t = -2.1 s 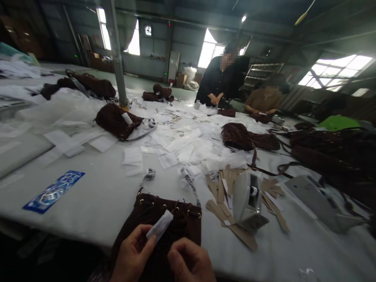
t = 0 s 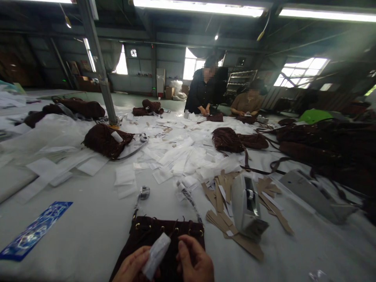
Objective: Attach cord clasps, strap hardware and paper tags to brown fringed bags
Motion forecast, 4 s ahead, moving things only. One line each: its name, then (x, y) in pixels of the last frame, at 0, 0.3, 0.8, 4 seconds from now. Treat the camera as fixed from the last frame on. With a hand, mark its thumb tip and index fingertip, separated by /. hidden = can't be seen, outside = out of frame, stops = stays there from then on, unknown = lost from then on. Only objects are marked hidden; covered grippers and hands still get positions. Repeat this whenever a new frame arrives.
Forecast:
brown fringed bag: (164, 247) (164, 249) (168, 252) (12, 166)
brown fringed bag: (107, 141) (107, 141) (107, 141) (112, 133)
left hand: (153, 243)/(158, 254) (165, 257)/(168, 248) (157, 230)/(160, 232) (108, 136)/(109, 135)
right hand: (181, 238)/(178, 238) (191, 194)/(194, 185) (188, 186)/(187, 179) (158, 145)/(159, 144)

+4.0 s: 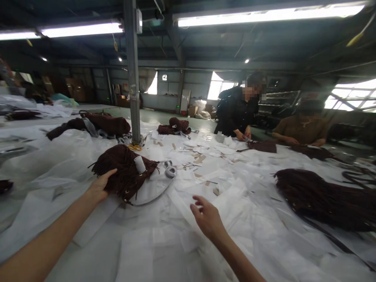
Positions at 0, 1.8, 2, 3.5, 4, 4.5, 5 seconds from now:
brown fringed bag: (123, 171) hidden hidden outside stops

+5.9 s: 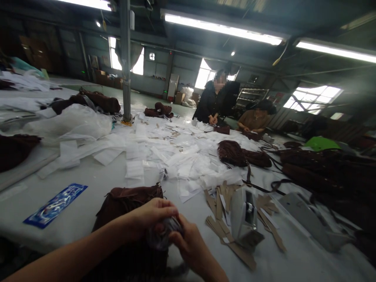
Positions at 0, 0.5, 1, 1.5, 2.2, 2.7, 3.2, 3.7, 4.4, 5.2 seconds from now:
coiled plastic-wrapped strap: (164, 232) (179, 200) (182, 213) (188, 220) (184, 204) (180, 207) (167, 206) (171, 205) (174, 209) (180, 215)
brown paper strip: hidden hidden hidden hidden hidden hidden (208, 201) (218, 199) (172, 220) (179, 208)
left hand: (178, 207)/(176, 215) (181, 176)/(176, 190) (196, 199)/(188, 213) (201, 208)/(196, 218) (194, 197)/(184, 199) (180, 194)/(174, 206) (165, 194)/(163, 203) (169, 194)/(167, 204) (182, 200)/(175, 208) (184, 213)/(178, 188)
right hand: (169, 229)/(167, 223) (186, 199)/(183, 205) (189, 213)/(189, 214) (193, 218)/(195, 216) (205, 205)/(202, 196) (208, 207)/(200, 206) (209, 205)/(208, 203) (222, 188)/(217, 190) (174, 211)/(168, 218) (181, 212)/(177, 215)

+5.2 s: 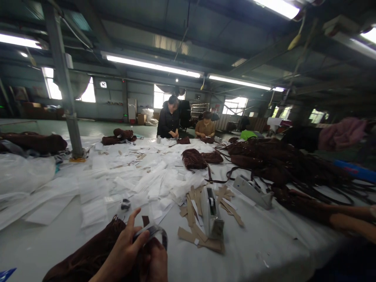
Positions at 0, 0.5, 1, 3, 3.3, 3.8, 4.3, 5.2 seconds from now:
coiled plastic-wrapped strap: (147, 233) (143, 235) (145, 233) (134, 228) (140, 222) (142, 220) (144, 225) (141, 228)
brown paper strip: (146, 227) (145, 224) (144, 221) (136, 245) (138, 235) (141, 232) (144, 236) (144, 243)
left hand: (149, 229)/(142, 208) (148, 234)/(141, 210) (148, 230)/(146, 230) (131, 219)/(130, 229) (134, 214)/(135, 221) (135, 212)/(135, 228) (136, 221)/(137, 231) (138, 216)/(139, 222)

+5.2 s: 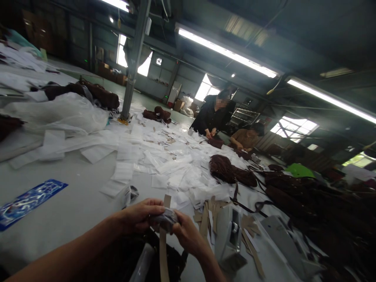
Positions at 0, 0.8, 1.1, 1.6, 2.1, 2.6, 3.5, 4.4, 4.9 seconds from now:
coiled plastic-wrapped strap: (164, 219) (164, 230) (165, 234) (167, 235) (167, 226) (169, 230) (176, 242) (170, 238) (172, 244)
brown paper strip: (163, 237) (164, 236) (166, 240) (167, 242) (168, 238) (167, 239) (181, 228) (177, 224) (178, 226)
left hand: (165, 206)/(164, 211) (167, 214)/(163, 225) (168, 221)/(169, 228) (172, 225)/(172, 234) (170, 215)/(166, 224) (169, 219)/(168, 225) (183, 242)/(182, 244) (177, 220)/(174, 239) (178, 225)/(171, 237)
right hand: (173, 216)/(166, 219) (190, 216)/(185, 212) (174, 259)/(182, 223) (177, 225)/(170, 224) (173, 230)/(175, 239) (187, 235)/(183, 222) (183, 239)/(178, 237) (176, 248)/(175, 229) (172, 251)/(173, 244)

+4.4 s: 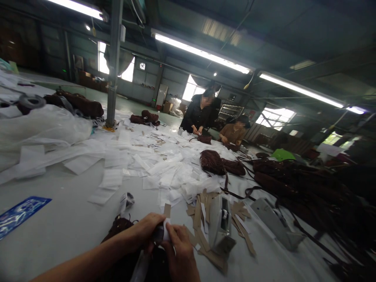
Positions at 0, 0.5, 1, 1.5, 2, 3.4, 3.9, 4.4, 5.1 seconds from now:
coiled plastic-wrapped strap: (161, 232) (164, 238) (162, 237) (165, 234) (164, 230) (166, 247) (164, 246) (161, 245) (158, 239)
brown paper strip: (167, 218) (168, 220) (168, 220) (170, 222) (166, 226) (168, 242) (166, 240) (165, 237) (163, 232)
left hand: (167, 214)/(165, 233) (169, 220)/(163, 232) (170, 215)/(167, 233) (169, 231)/(168, 232) (164, 232)/(165, 235) (174, 244)/(170, 249) unknown
right hand: (168, 240)/(164, 223) (164, 245)/(164, 237) (162, 241)/(163, 230) (169, 238)/(182, 209) (174, 220)/(170, 224) (170, 239)/(166, 242) (164, 251)/(165, 247) (167, 241)/(163, 239) (170, 249)/(163, 230)

